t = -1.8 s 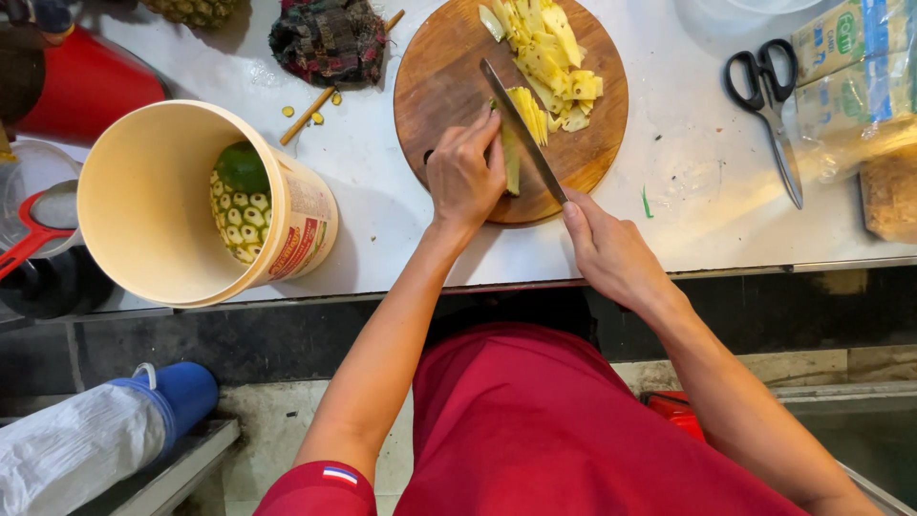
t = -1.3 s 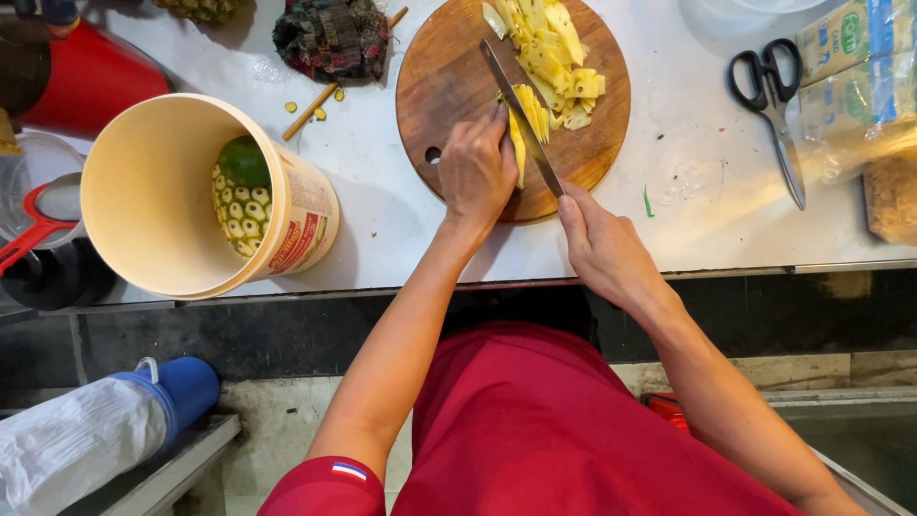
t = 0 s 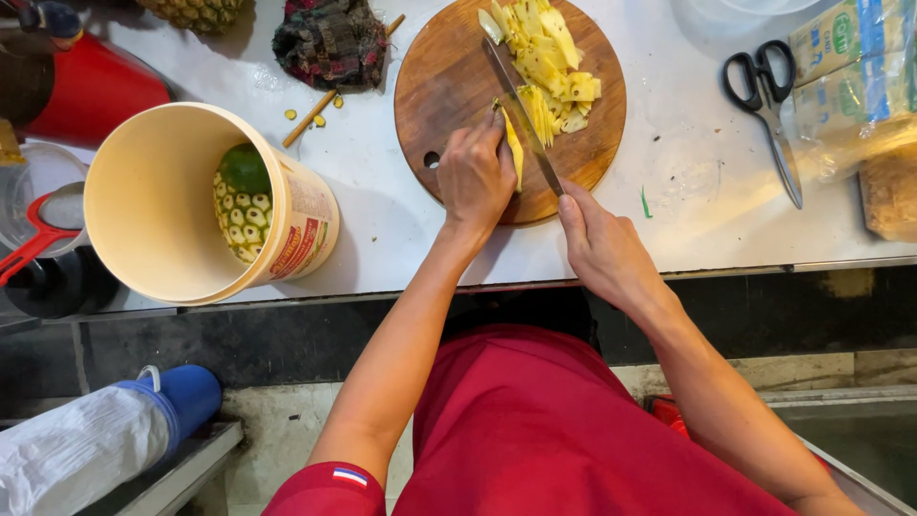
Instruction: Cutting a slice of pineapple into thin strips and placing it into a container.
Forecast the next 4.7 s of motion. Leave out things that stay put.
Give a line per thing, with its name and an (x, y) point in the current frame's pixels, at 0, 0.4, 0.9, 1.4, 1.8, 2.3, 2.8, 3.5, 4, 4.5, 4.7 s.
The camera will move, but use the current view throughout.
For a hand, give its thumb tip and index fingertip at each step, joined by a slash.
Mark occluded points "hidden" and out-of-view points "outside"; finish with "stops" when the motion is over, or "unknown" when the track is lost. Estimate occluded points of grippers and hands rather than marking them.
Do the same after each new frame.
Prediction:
kitchen knife: (524, 120) (518, 127) (526, 145) (532, 132) (519, 136) (527, 136) (519, 140) (518, 133) (514, 139) stops
right hand: (563, 201)/(556, 180) (559, 204)/(552, 182) (563, 220)/(561, 200) (571, 205)/(565, 185) (563, 214)/(555, 193) (564, 206)/(556, 191) (564, 216)/(555, 196) (561, 211)/(554, 189) stops

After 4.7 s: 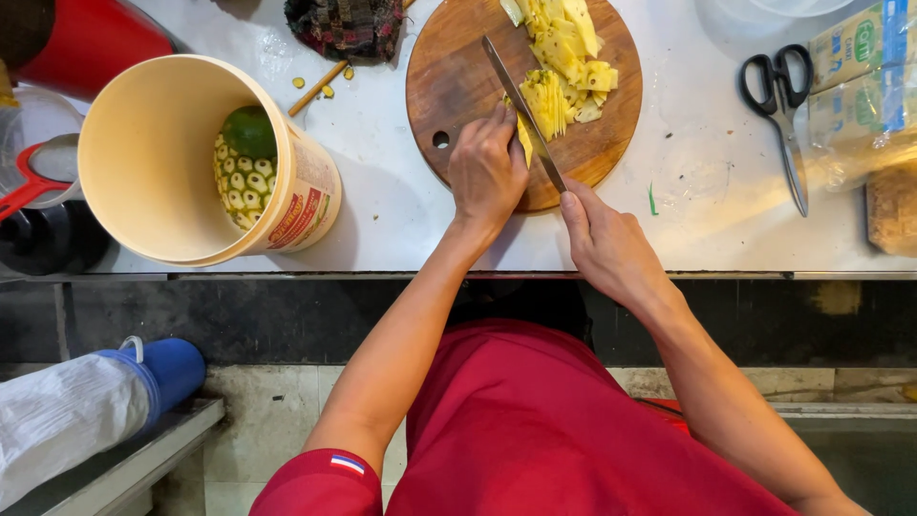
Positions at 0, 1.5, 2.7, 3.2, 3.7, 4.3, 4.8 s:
kitchen knife: (526, 118) (520, 106) (539, 123) (531, 122) (541, 121) (530, 125) (539, 132)
right hand: (568, 198)/(560, 177) (559, 179)/(551, 163) (577, 205)/(571, 184) (568, 200)/(563, 180) (577, 199)/(574, 182) (566, 204)/(567, 186) (571, 208)/(568, 191)

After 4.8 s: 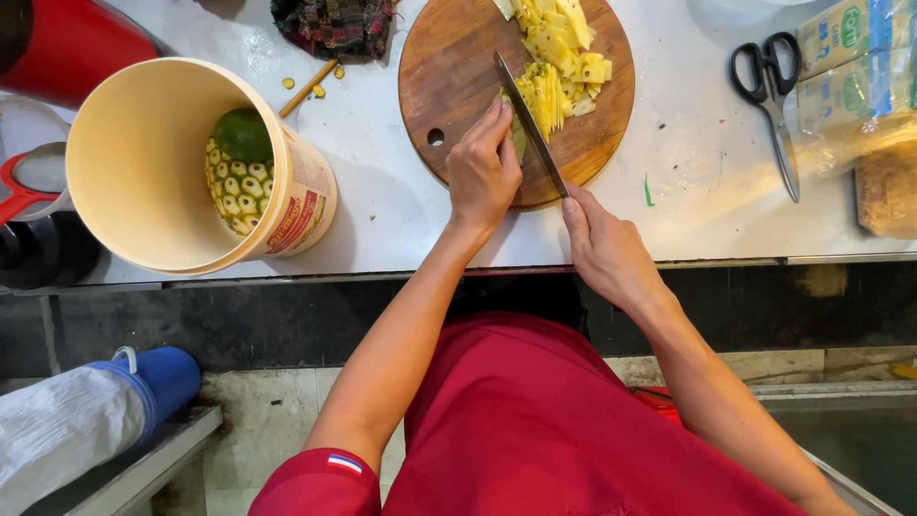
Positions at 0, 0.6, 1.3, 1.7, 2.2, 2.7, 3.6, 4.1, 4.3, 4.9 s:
kitchen knife: (533, 129) (532, 143) (528, 125) (528, 139) (536, 130) (520, 130) (515, 125) (507, 109) (521, 136) (519, 125)
right hand: (567, 204)/(563, 187) (572, 219)/(566, 199) (566, 205)/(561, 185) (567, 219)/(560, 198) (567, 205)/(562, 189) (562, 213)/(554, 190) (558, 206)/(552, 183) (548, 188)/(541, 176) (561, 208)/(555, 191) (558, 205)/(554, 184)

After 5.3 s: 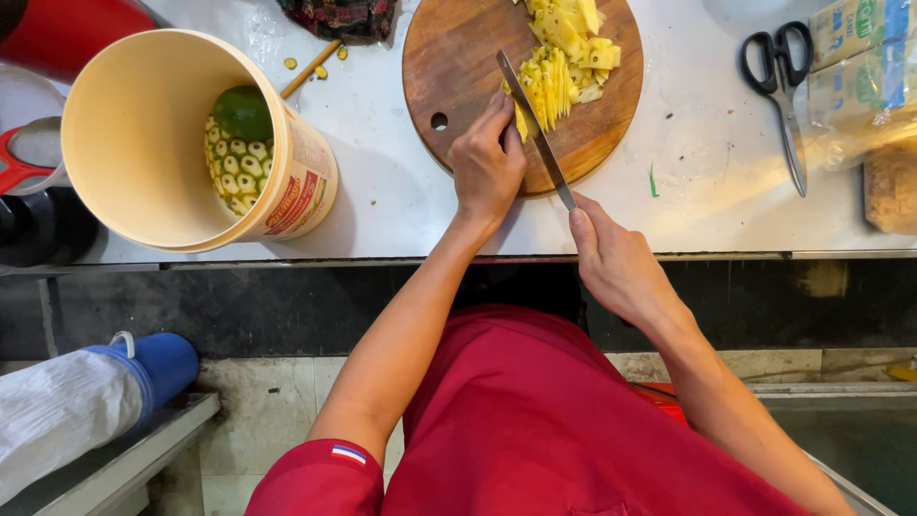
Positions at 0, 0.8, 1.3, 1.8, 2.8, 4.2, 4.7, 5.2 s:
kitchen knife: (537, 133) (533, 109) (536, 123) (532, 110) (518, 91) (522, 107) (513, 96) (526, 114)
right hand: (577, 214)/(573, 195) (570, 193)/(567, 170) (573, 206)/(569, 184) (567, 190)/(559, 175) (555, 171)/(548, 151) (559, 191)/(553, 170) (551, 174)/(541, 160) (564, 198)/(557, 178)

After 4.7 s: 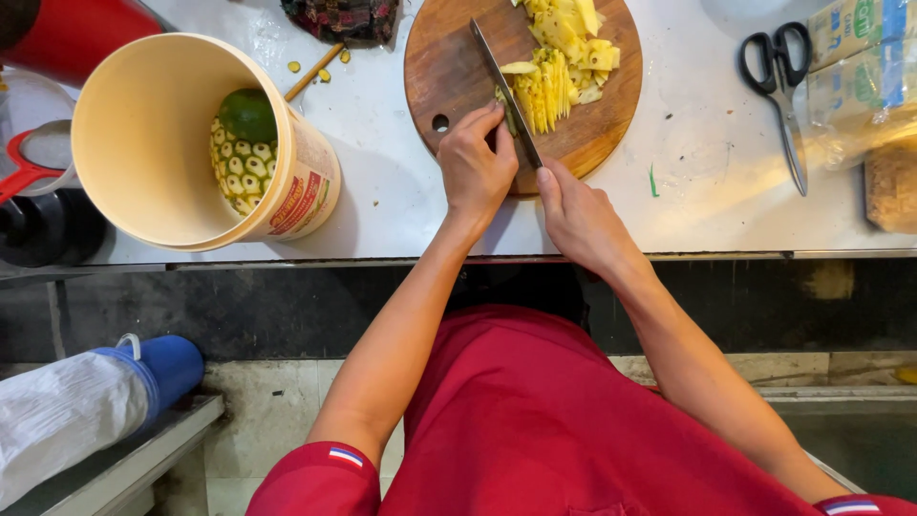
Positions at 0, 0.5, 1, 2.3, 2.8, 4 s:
kitchen knife: (507, 97) (520, 114) (519, 117) (515, 118) (515, 118) (525, 137)
right hand: (546, 173)/(536, 160) (559, 196)/(552, 177) (557, 199)/(551, 181) (554, 198)/(549, 179) (551, 193)/(542, 176) (560, 211)/(555, 194)

